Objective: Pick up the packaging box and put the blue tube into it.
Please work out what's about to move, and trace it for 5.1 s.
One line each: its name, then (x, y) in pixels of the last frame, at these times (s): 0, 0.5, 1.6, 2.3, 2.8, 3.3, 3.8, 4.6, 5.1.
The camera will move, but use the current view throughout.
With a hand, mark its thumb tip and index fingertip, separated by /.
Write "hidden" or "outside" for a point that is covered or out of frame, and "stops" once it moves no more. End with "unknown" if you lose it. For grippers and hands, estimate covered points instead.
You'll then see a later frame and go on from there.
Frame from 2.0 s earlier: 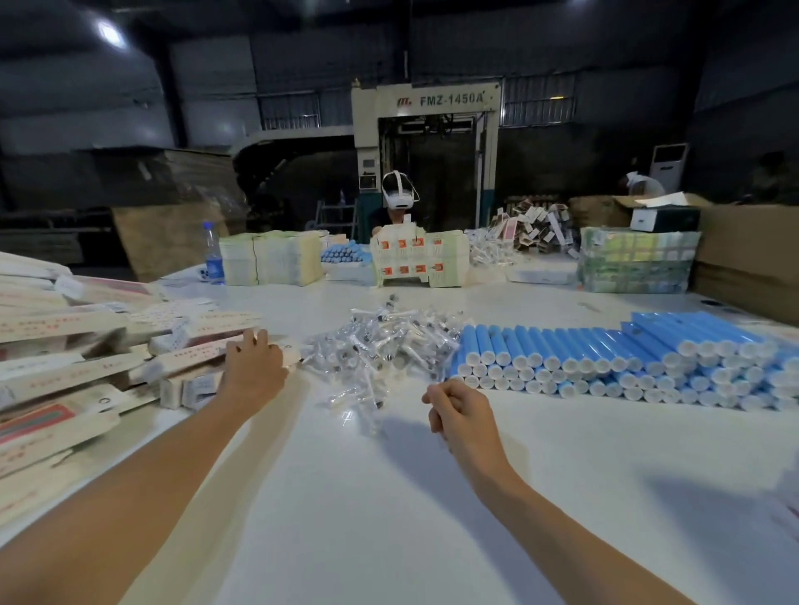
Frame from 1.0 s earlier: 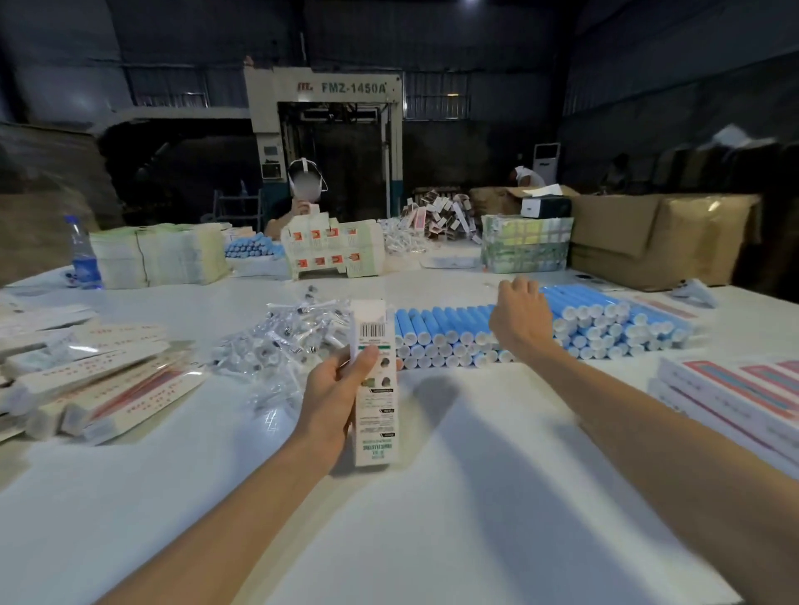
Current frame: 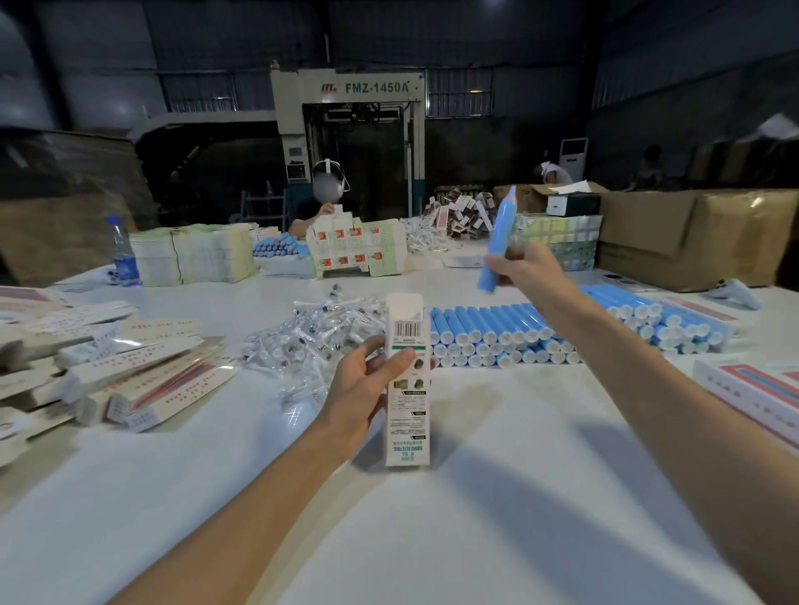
white printed packaging box: (407, 384) (400, 389) (320, 371) (333, 366) (386, 381) (389, 386) (387, 384) (402, 404) (404, 411)
blue tube: (499, 240) (429, 271) hidden hidden hidden hidden hidden hidden hidden
small clear-wrapped applicator: hidden hidden (347, 377) (397, 357) (411, 257) (391, 294) hidden hidden hidden
left hand: (410, 359)/(404, 344) (407, 353)/(398, 342) (306, 328)/(308, 333) (328, 329)/(330, 324) (400, 349)/(387, 335) (397, 349)/(390, 338) (391, 346)/(362, 308) (410, 354)/(401, 323) (413, 358)/(407, 326)
right hand: (487, 259)/(488, 271) (415, 279)/(421, 267) (349, 388)/(340, 381) (409, 365)/(404, 355) (438, 240)/(426, 224) (376, 293)/(381, 289) (398, 334)/(399, 306) (423, 311)/(430, 307) (427, 321)/(425, 320)

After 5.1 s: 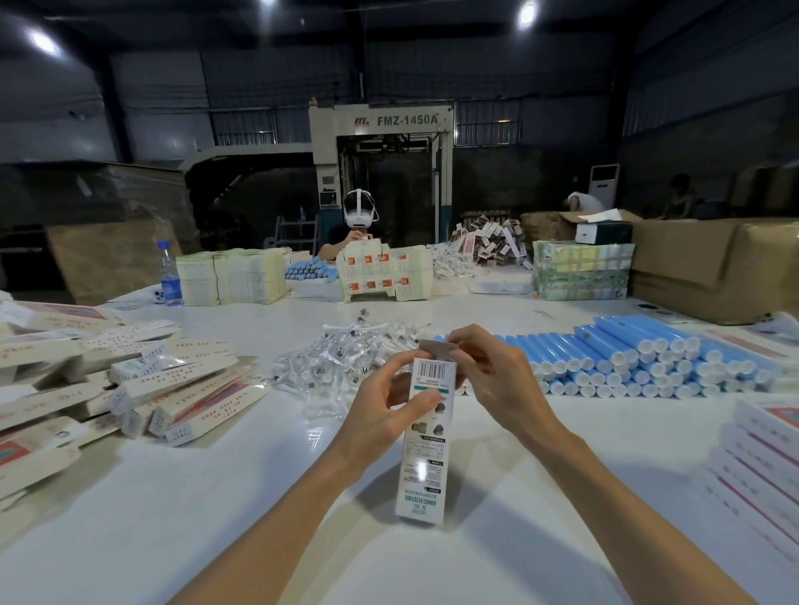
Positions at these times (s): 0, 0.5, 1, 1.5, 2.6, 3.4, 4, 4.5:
white printed packaging box: (427, 439) (422, 441) (419, 441) (419, 441) (417, 438) (630, 397) outside outside
left hand: (437, 387)/(432, 355) (436, 391)/(429, 354) (434, 391)/(422, 356) (438, 396)/(417, 346) (428, 385)/(417, 352) (539, 404)/(535, 381) (560, 485)/(595, 496) (556, 480)/(590, 490)
right hand: (452, 350)/(449, 348) (450, 349)/(451, 350) (451, 347)/(440, 353) (447, 363)/(441, 361) (436, 365)/(423, 358) (596, 362)/(593, 360) outside outside

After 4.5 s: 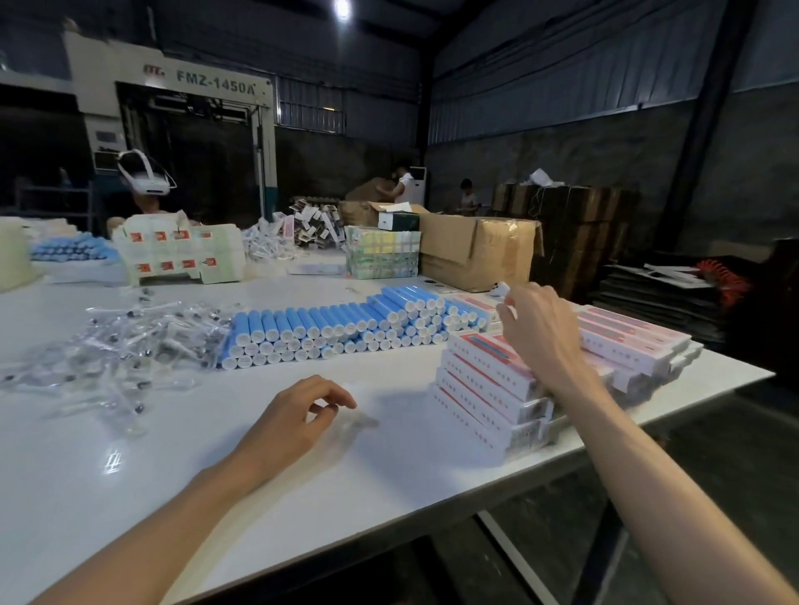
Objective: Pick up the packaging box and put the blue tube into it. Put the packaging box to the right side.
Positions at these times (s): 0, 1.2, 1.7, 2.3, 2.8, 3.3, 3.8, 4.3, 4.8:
white printed packaging box: hidden outside outside (193, 339) (213, 343) (211, 347) (194, 354) (167, 355) (39, 373)
blue tube: hidden hidden hidden hidden (385, 293) (361, 286) (256, 262) (210, 291) hidden
left hand: (330, 410)/(351, 409) outside outside (202, 330)/(189, 314) (224, 352)/(224, 332) (229, 359)/(220, 341) (217, 356)/(209, 337) (196, 351)/(187, 334) (49, 371)/(52, 351)
right hand: (504, 301)/(509, 308) (164, 382)/(142, 387) (165, 381)/(145, 386) (330, 303)/(332, 296) (385, 315)/(386, 304) (372, 304)/(379, 298) (239, 271)/(256, 253) (198, 300)/(207, 302) (173, 380)/(159, 359)

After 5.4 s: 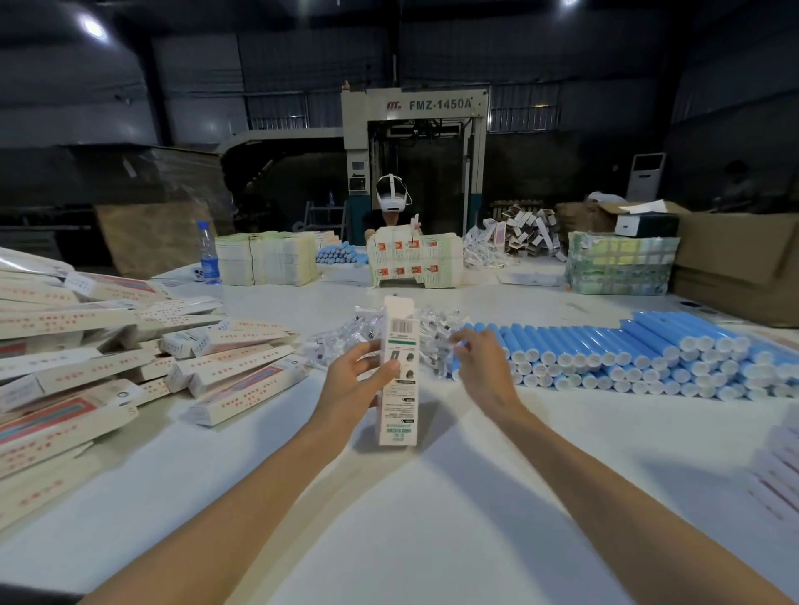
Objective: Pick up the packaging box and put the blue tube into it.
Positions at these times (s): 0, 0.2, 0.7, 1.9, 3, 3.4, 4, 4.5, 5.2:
white printed packaging box: (399, 374) (434, 377) (461, 382) (458, 394) (459, 394) (460, 395) (458, 396) (459, 397) (670, 380)
small clear-wrapped applicator: (449, 346) (497, 285) (466, 293) hidden hidden hidden hidden hidden hidden
left hand: (394, 362)/(385, 342) (432, 361)/(422, 342) (459, 368)/(445, 349) (458, 374)/(448, 326) (458, 375)/(447, 324) (460, 377)/(446, 320) (462, 374)/(452, 321) (456, 375)/(448, 324) (604, 372)/(578, 311)
right hand: (464, 347)/(450, 339) (500, 285)/(488, 270) (457, 300)/(465, 286) (471, 335)/(457, 328) (474, 327)/(468, 323) (470, 328)/(471, 329) (472, 332)/(466, 328) (470, 338)/(465, 327) (630, 344)/(624, 329)

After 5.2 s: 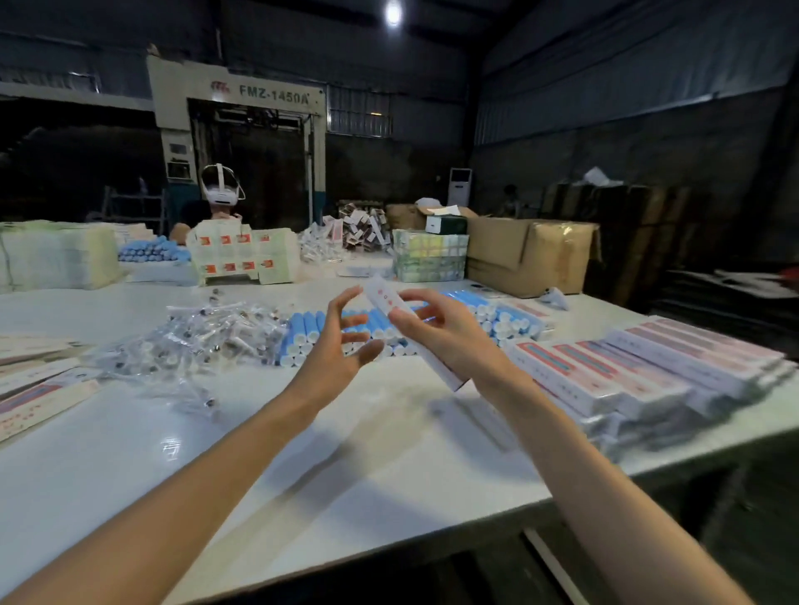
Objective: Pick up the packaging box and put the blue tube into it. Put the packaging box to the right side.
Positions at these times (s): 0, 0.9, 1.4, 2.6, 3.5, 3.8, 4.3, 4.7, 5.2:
white printed packaging box: (412, 331) (672, 357) hidden hidden hidden hidden hidden hidden hidden
white printed packaging box: (40, 407) (40, 407) (40, 407) (169, 333) (298, 364) (293, 361) (289, 373) (289, 373) (240, 381)
blue tube: hidden hidden hidden hidden (445, 298) (403, 276) (308, 262) (310, 290) hidden
left hand: (383, 335)/(362, 289) (432, 409)/(449, 405) (295, 384)/(308, 383) (161, 297)/(150, 282) (293, 348)/(293, 337) (287, 349)/(281, 335) (287, 348)/(281, 339) (287, 347)/(288, 336) (238, 354)/(239, 342)
right hand: (393, 309)/(393, 299) (581, 329)/(591, 316) (287, 325)/(280, 330) (350, 306)/(347, 299) (446, 307)/(446, 298) (411, 291)/(415, 302) (295, 273)/(326, 226) (298, 277)/(305, 267) (287, 325)/(283, 312)

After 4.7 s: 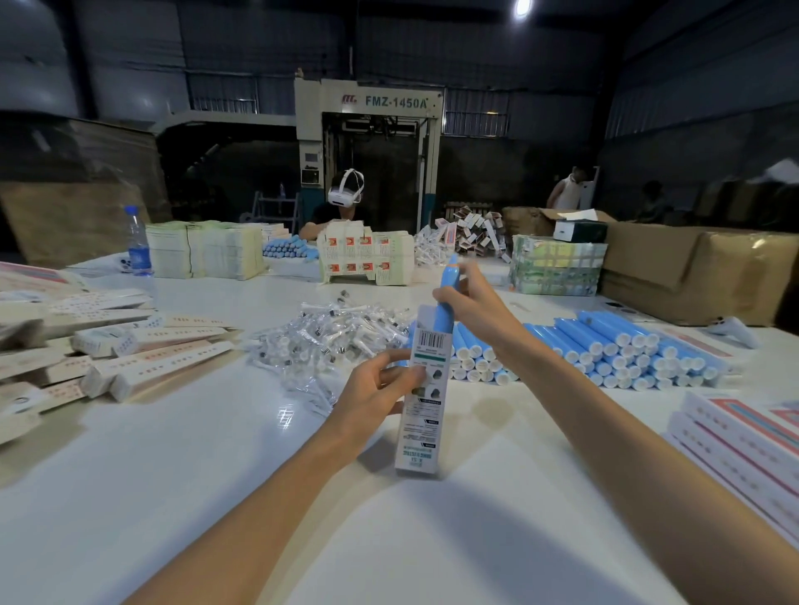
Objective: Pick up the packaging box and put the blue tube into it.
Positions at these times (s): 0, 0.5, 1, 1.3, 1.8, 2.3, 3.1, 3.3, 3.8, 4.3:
white printed packaging box: (424, 397) (374, 397) (310, 382) (294, 381) (282, 379) (371, 401) (390, 399) (417, 391) (423, 397) (422, 401)
small clear-wrapped applicator: hidden hidden hidden hidden (318, 385) (407, 290) hidden hidden hidden hidden
left hand: (422, 366)/(419, 351) (370, 364)/(372, 351) (304, 358)/(302, 344) (287, 356)/(285, 344) (277, 354)/(276, 343) (370, 371)/(360, 350) (386, 371)/(380, 349) (413, 366)/(391, 311) (418, 365)/(420, 327) (420, 368)/(418, 325)
right hand: (435, 289)/(443, 278) (417, 338)/(412, 323) (354, 405)/(352, 405) (369, 369)/(359, 350) (322, 386)/(322, 387) (415, 268)/(421, 255) (417, 338)/(422, 314) (419, 347)/(423, 312) (431, 343)/(426, 334) (440, 320)/(438, 313)

